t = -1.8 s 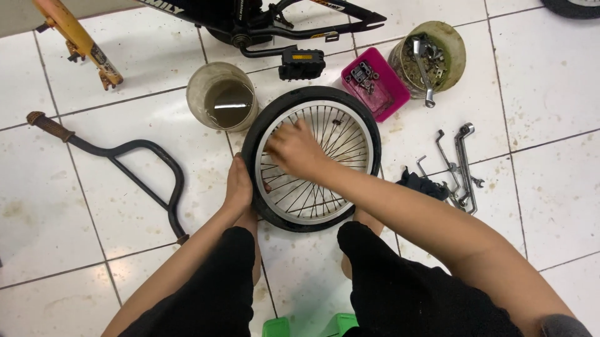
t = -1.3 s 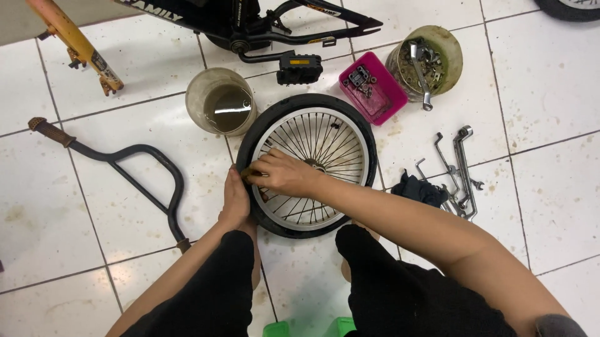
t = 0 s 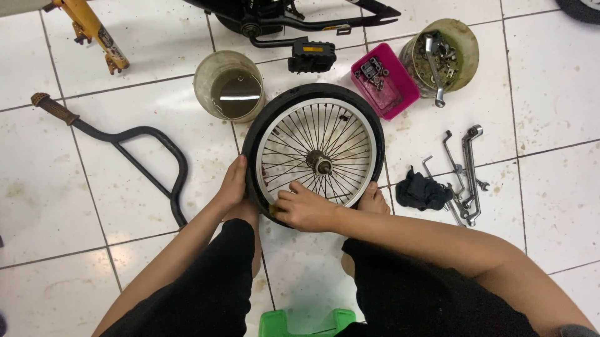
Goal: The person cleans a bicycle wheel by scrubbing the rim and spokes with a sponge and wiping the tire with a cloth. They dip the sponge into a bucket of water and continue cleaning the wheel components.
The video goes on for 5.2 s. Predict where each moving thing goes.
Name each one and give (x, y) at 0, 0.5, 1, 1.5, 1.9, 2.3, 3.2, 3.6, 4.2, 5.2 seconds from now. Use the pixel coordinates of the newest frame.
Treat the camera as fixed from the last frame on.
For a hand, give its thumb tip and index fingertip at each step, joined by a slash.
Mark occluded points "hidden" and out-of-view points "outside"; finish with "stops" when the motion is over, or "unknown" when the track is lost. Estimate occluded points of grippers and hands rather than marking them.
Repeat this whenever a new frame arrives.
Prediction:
small yellow-brown sponge: (275, 211) (270, 132) (345, 102) (379, 150) (380, 140) (332, 113) (343, 100) (361, 113) (378, 159) (339, 160)
left hand: (244, 150)/(259, 150) (242, 151)/(253, 154) (241, 151)/(254, 167) (241, 151)/(252, 171) (241, 150)/(252, 155) (245, 148)/(258, 153) (261, 149)/(266, 169) stops
right hand: (279, 214)/(280, 215) (275, 137)/(270, 138) (350, 108)/(348, 107) (381, 154)/(380, 154) (386, 145)/(384, 145) (337, 120)/(334, 116) (349, 107)/(342, 103) (366, 121)/(360, 112) (376, 162)/(378, 161) (344, 161)/(340, 158)

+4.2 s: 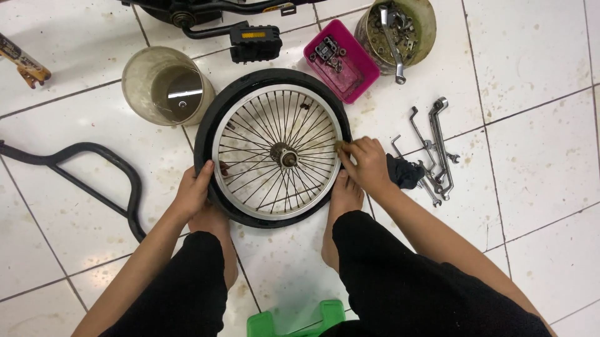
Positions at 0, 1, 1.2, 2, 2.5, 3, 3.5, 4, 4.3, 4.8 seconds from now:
small yellow-brown sponge: (342, 147) (296, 155) (285, 158) (305, 152) (281, 157) (259, 161) (198, 141) (211, 185) (249, 213) (251, 209)
left hand: (214, 153)/(219, 176) (216, 154)/(219, 177) (215, 153)/(220, 177) (205, 160)/(205, 146) (198, 141)/(193, 121) (195, 145)/(188, 121) (193, 146)/(188, 123) (192, 149)/(189, 124) stops
right hand: (341, 150)/(343, 149) (302, 156)/(297, 154) (297, 161)/(286, 162) (314, 150)/(305, 149) (293, 160)/(279, 156) (268, 170)/(258, 160) (222, 159)/(201, 148) (231, 196)/(216, 190) (265, 219)/(257, 217) (261, 222)/(256, 214)

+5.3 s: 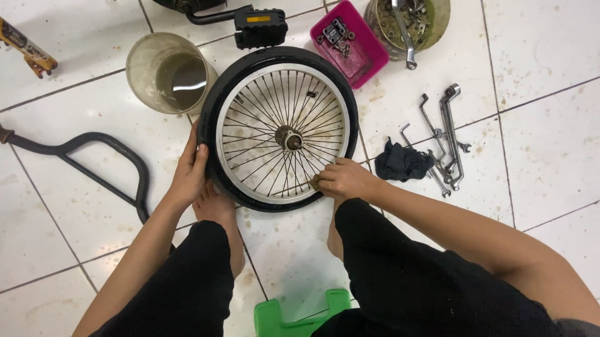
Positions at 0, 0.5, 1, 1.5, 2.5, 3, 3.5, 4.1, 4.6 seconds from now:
small yellow-brown sponge: (316, 183) (337, 162) (330, 182) (342, 159) (343, 119) (347, 134) (346, 121) (327, 81) (337, 93)
right hand: (314, 185)/(326, 186) (338, 171)/(341, 168) (327, 185)/(334, 185) (341, 165)/(346, 164) (340, 118)/(347, 117) (344, 133)/(351, 132) (342, 121)/(350, 122) (324, 79)/(334, 81) (334, 92)/(340, 95)

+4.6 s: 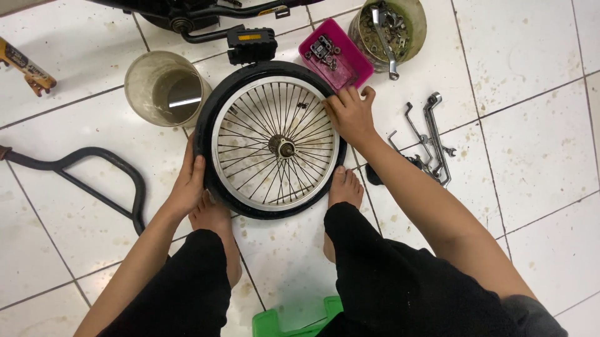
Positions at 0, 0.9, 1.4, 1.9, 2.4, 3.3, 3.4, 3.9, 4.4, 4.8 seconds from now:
bicycle wheel with black tire and silver rim: (271, 140) (266, 143) (267, 142) (268, 142) (275, 139) (258, 135) (255, 140) (277, 136) stops
small yellow-brown sponge: (327, 102) (280, 75) (217, 105) (225, 196) (315, 197) (385, 177) (384, 188) (395, 164) (294, 112) (222, 115)
black cloth rag: (394, 170) (394, 170) (394, 170) (394, 170) (394, 170) (423, 167) (419, 178) (432, 181) (380, 190) (380, 190)
left hand: (202, 144)/(193, 123) (195, 152)/(189, 129) (194, 153)/(188, 131) (197, 151)/(190, 127) (204, 153)/(195, 133) (197, 167)/(202, 169) (194, 163)/(200, 166) (212, 160)/(218, 157) (219, 181)/(209, 176) (229, 191)/(218, 183)
right hand: (324, 101)/(330, 103) (278, 78)/(282, 78) (233, 134)/(219, 113) (239, 202)/(230, 199) (321, 188)/(347, 164) (385, 184)/(386, 181) (383, 197)/(385, 193) (390, 171)/(401, 168) (299, 117)/(293, 113) (229, 122)/(217, 119)

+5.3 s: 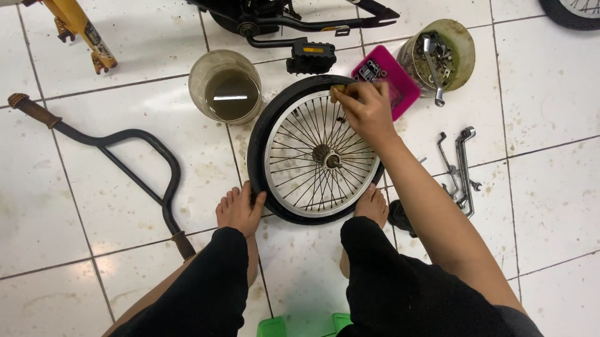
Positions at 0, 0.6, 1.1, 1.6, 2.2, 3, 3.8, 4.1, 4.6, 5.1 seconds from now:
small yellow-brown sponge: (337, 92) (347, 94) (373, 113) (310, 105) (346, 94) (314, 97) (290, 115) (269, 157) (283, 208) (268, 132)
right hand: (340, 98)/(334, 94) (348, 99)/(342, 93) (377, 118)/(375, 111) (308, 117)/(302, 115) (347, 96)/(350, 91) (316, 104)/(317, 98) (289, 123)/(286, 116) (274, 164)/(268, 160) (288, 213)/(281, 211) (272, 138)/(265, 133)

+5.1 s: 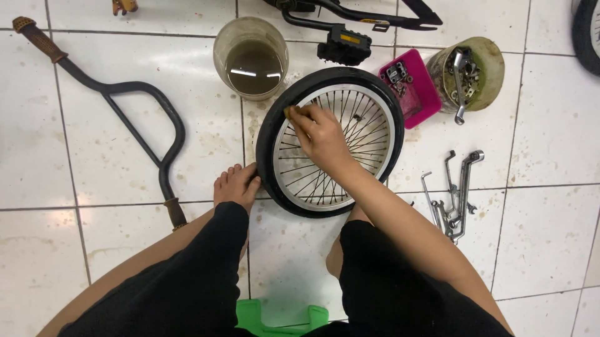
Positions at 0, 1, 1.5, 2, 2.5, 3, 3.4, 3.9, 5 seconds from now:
small yellow-brown sponge: (290, 112) (346, 207) (378, 99) (378, 90) (402, 146) (367, 197) (336, 209) (352, 207) (360, 143)
left hand: (261, 177)/(256, 165) (260, 179)/(259, 165) (255, 179)/(257, 165) (251, 176)/(251, 172) (251, 174)/(253, 162) (256, 175)/(257, 162) (248, 173)/(252, 163) (256, 175)/(260, 166) (257, 176)/(256, 168)
right hand: (292, 120)/(287, 113) (350, 212)/(345, 206) (375, 108)/(371, 100) (380, 100)/(375, 88) (397, 153)/(398, 145) (362, 199)/(364, 197) (333, 213)/(335, 216) (348, 209)/(355, 212) (360, 148)/(359, 144)

